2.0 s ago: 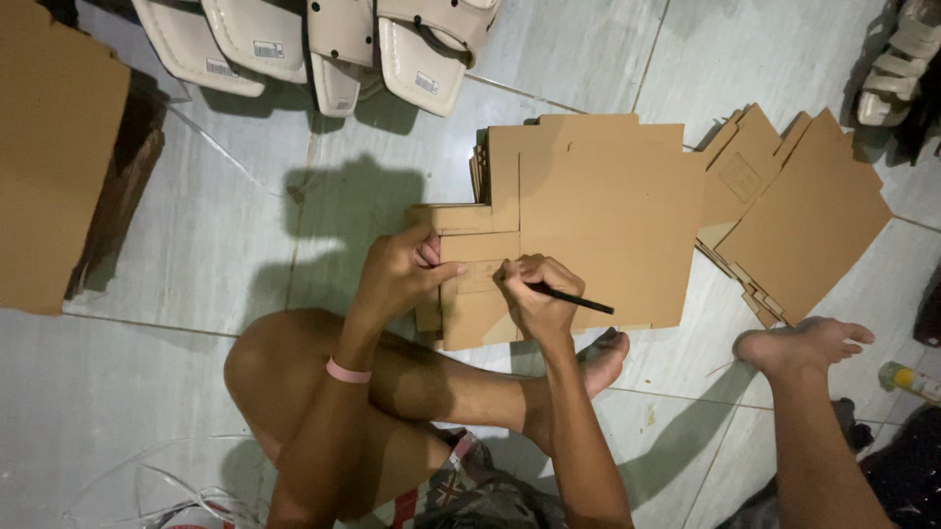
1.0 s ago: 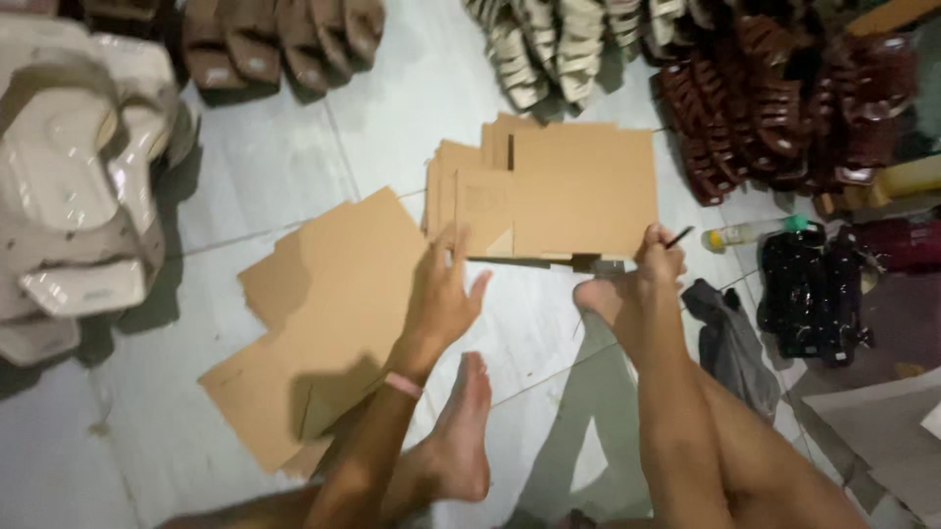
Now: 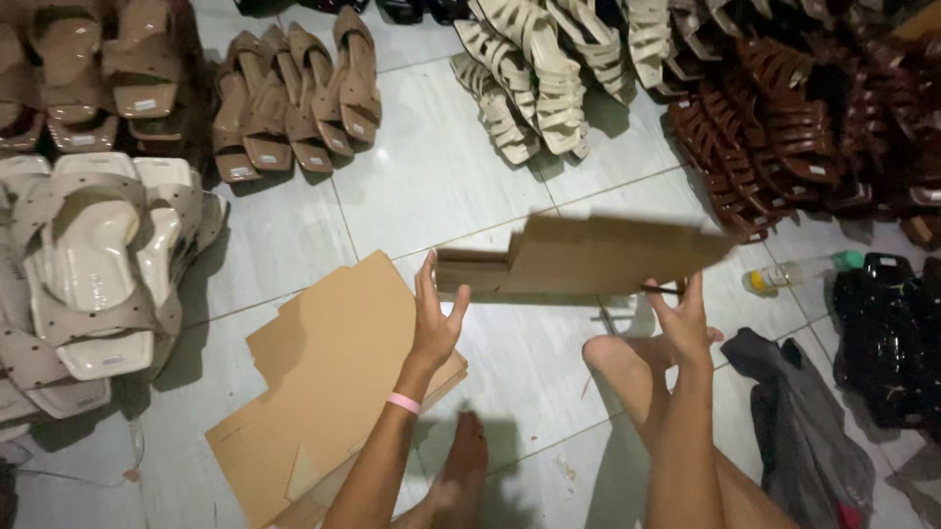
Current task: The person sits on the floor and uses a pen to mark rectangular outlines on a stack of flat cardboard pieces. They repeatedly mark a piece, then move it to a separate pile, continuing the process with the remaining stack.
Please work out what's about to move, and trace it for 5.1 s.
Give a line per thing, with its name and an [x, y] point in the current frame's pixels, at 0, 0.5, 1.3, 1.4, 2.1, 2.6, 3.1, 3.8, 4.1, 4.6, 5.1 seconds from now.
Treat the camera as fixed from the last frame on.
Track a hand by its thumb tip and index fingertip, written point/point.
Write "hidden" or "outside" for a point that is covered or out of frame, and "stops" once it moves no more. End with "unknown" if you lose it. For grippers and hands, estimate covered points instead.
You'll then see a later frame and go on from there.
black pen: [662, 289] [639, 297] [640, 290] [644, 287] [438, 345] [415, 331] [430, 311] [468, 368] [381, 417] [458, 364] [481, 387]
flat brown cardboard piece: [595, 260] [590, 274] [580, 264] [589, 256] [553, 239] stops
small stack of marked cardboard pieces: [593, 254] [587, 264] [577, 255] [586, 252] [552, 242] stops
flat brown cardboard piece: [326, 375] [326, 375] [326, 375] [326, 375] [351, 335] [388, 327] [402, 311] [403, 279] [376, 282] [381, 315] [356, 306]
left hand: [466, 287]/[433, 253] [461, 267]/[434, 250] [465, 257]/[449, 238] [468, 247]/[452, 238] [238, 406]/[193, 394] [214, 420]/[206, 443] [182, 437]/[196, 408] [303, 468]/[266, 409] [269, 442]/[253, 398] [299, 460]/[269, 408] [304, 449]/[279, 411]
right hand: [644, 281]/[666, 259] [631, 292]/[654, 276] [633, 288]/[652, 271] [635, 281]/[653, 269] [440, 328]/[452, 293] [409, 317]/[421, 303] [426, 298]/[437, 292] [435, 345]/[439, 349] [395, 391]/[378, 387] [451, 341]/[460, 344] [447, 368]/[447, 353]

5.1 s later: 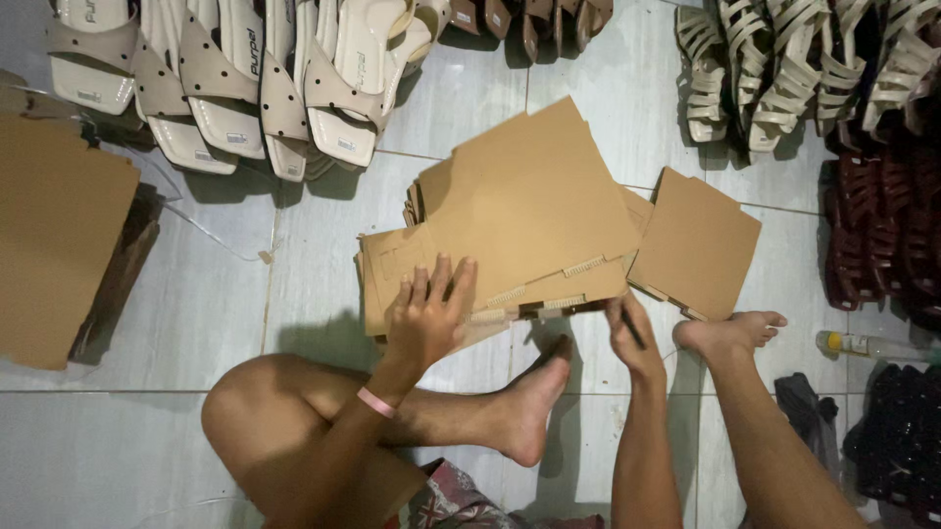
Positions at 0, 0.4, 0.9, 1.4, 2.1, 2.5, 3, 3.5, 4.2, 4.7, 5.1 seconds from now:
black pen: [629, 323] [545, 335] [638, 314] [481, 254] [472, 256] [469, 255] [475, 254] [475, 251] [466, 253] [470, 250] [477, 248]
flat brown cardboard piece: [515, 209] [513, 219] [504, 233] stops
left hand: [461, 304]/[469, 260] [453, 288]/[468, 260] [411, 286]/[390, 227] [398, 267]/[393, 220] [404, 252]/[403, 240] stops
right hand: [610, 293]/[601, 283] [562, 324]/[555, 303] [596, 284]/[598, 270] [435, 251]/[437, 240] [422, 240]/[433, 249] [422, 236]/[433, 247] [423, 240]/[433, 248] [430, 236]/[442, 247] [415, 239]/[426, 248] [420, 238]/[432, 251] [427, 234]/[439, 247]

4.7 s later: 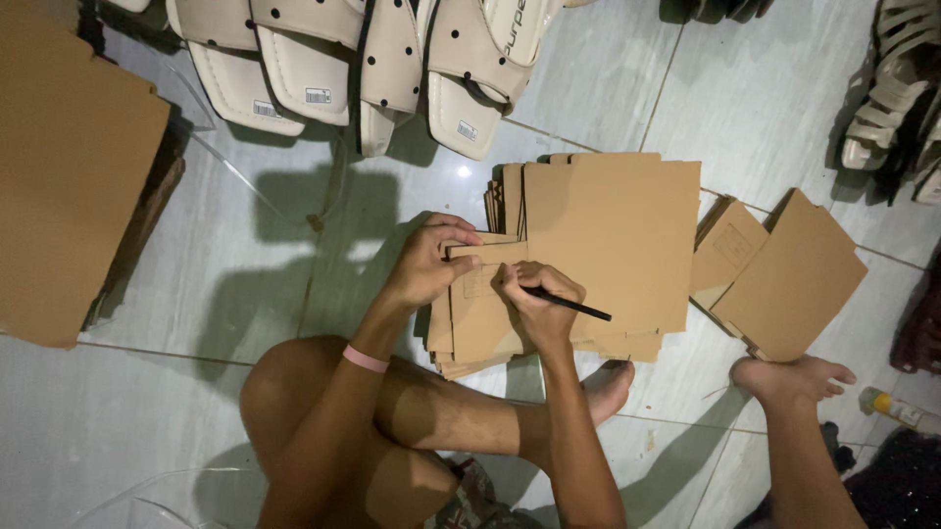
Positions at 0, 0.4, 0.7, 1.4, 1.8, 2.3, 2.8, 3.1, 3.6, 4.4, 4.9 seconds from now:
black pen: [563, 301] [573, 302] [564, 302] [571, 300] [628, 317] [638, 357] [563, 311] [553, 304] stops
flat brown cardboard piece: [588, 253] [588, 253] [588, 253] [588, 253] [587, 255] [629, 262] [652, 258] stops
left hand: [478, 266]/[476, 250] [477, 266]/[475, 250] [478, 264]/[477, 247] [477, 265]/[475, 249] [473, 270]/[475, 249] [513, 282]/[489, 229] [466, 279]/[458, 245] [471, 274]/[468, 246] [464, 270]/[463, 245] [468, 279]/[461, 249] [464, 280]/[462, 246]
right hand: [505, 269]/[516, 287] [515, 266]/[525, 285] [507, 268]/[522, 289] [513, 268]/[528, 288] [578, 268]/[584, 285] [592, 302]/[600, 319] [516, 274]/[524, 290] [502, 271]/[510, 284] [497, 265]/[507, 275] [498, 266]/[506, 276] [490, 275]/[500, 284]

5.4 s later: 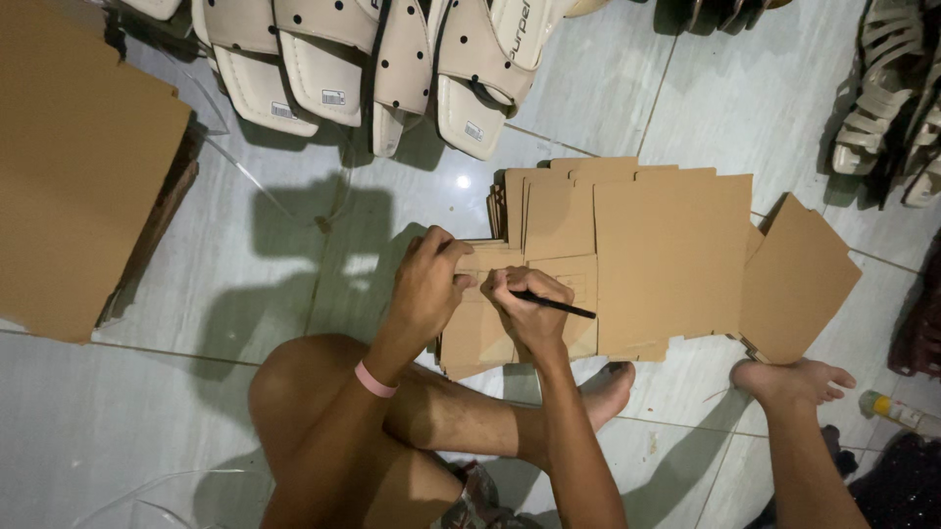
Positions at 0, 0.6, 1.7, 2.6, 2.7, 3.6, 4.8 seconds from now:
black pen: [550, 303] [552, 302] [558, 301] [671, 328] [678, 336] [800, 390] [753, 366]
flat brown cardboard piece: [651, 262] [651, 262] [651, 262] [603, 267] [607, 278] [775, 293] hidden
flat brown cardboard piece: [559, 228] [559, 228] [559, 228] [600, 300] [606, 309] [797, 311] [794, 281]
flat brown cardboard piece: hidden hidden hidden hidden hidden [614, 324] [620, 305]
left hand: [469, 281]/[468, 251] [470, 280]/[467, 250] [471, 279]/[467, 249] [490, 298]/[467, 269] [503, 310]/[475, 275] [699, 338]/[697, 300] [484, 312]/[480, 261]
right hand: [493, 275]/[507, 291] [498, 274]/[512, 290] [504, 273]/[515, 288] [663, 327]/[682, 319] [672, 334]/[690, 327] [828, 373]/[812, 369] [719, 337]/[712, 325]

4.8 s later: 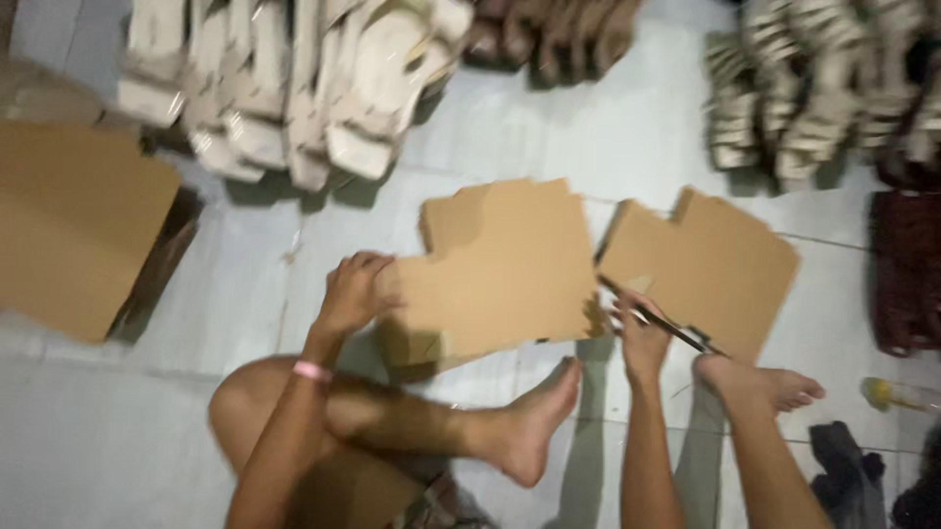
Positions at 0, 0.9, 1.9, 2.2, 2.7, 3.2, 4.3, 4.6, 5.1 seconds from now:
black pen: [665, 326] [452, 295] [461, 293] [457, 293] [454, 291] [456, 290] [464, 289] [479, 285] [650, 341]
flat brown cardboard piece: [497, 272] [485, 258] [485, 258] [485, 258] [485, 258] [485, 258] [485, 258] [485, 258] [544, 278]
left hand: [400, 302]/[391, 261] [395, 282]/[389, 265] [393, 279]/[388, 263] [392, 277]/[388, 265] [394, 278]/[388, 266] [393, 278]/[388, 265] [390, 278]/[384, 260] [386, 273]/[373, 251] [441, 270]/[425, 249]
right hand: [626, 305]/[622, 298] [412, 272]/[423, 281] [420, 272]/[431, 282] [413, 281]/[423, 289] [410, 277]/[419, 286] [411, 276]/[423, 286] [420, 277]/[434, 287] [439, 274]/[449, 282] [641, 320]/[646, 315]

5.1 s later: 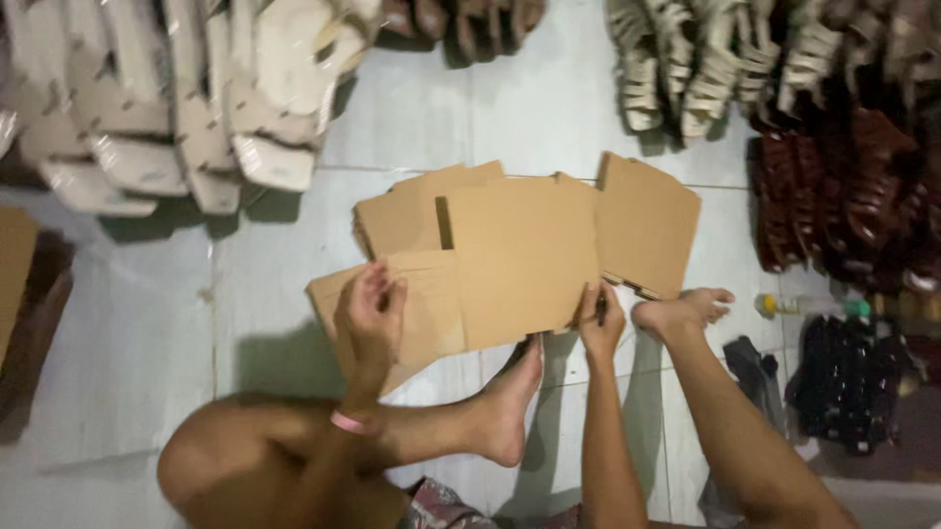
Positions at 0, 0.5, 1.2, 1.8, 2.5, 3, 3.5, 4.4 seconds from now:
black pen: [601, 306] [732, 291] [485, 292] [418, 292] [427, 283] stops
flat brown cardboard piece: [500, 264] [676, 221] [651, 207] stops
left hand: [402, 278]/[381, 258] [620, 210]/[609, 173] [345, 290]/[341, 274] [335, 278]/[322, 276] stops
right hand: [592, 288]/[595, 282] [732, 272]/[752, 265] [442, 285]/[444, 276] [369, 273]/[386, 284] stops

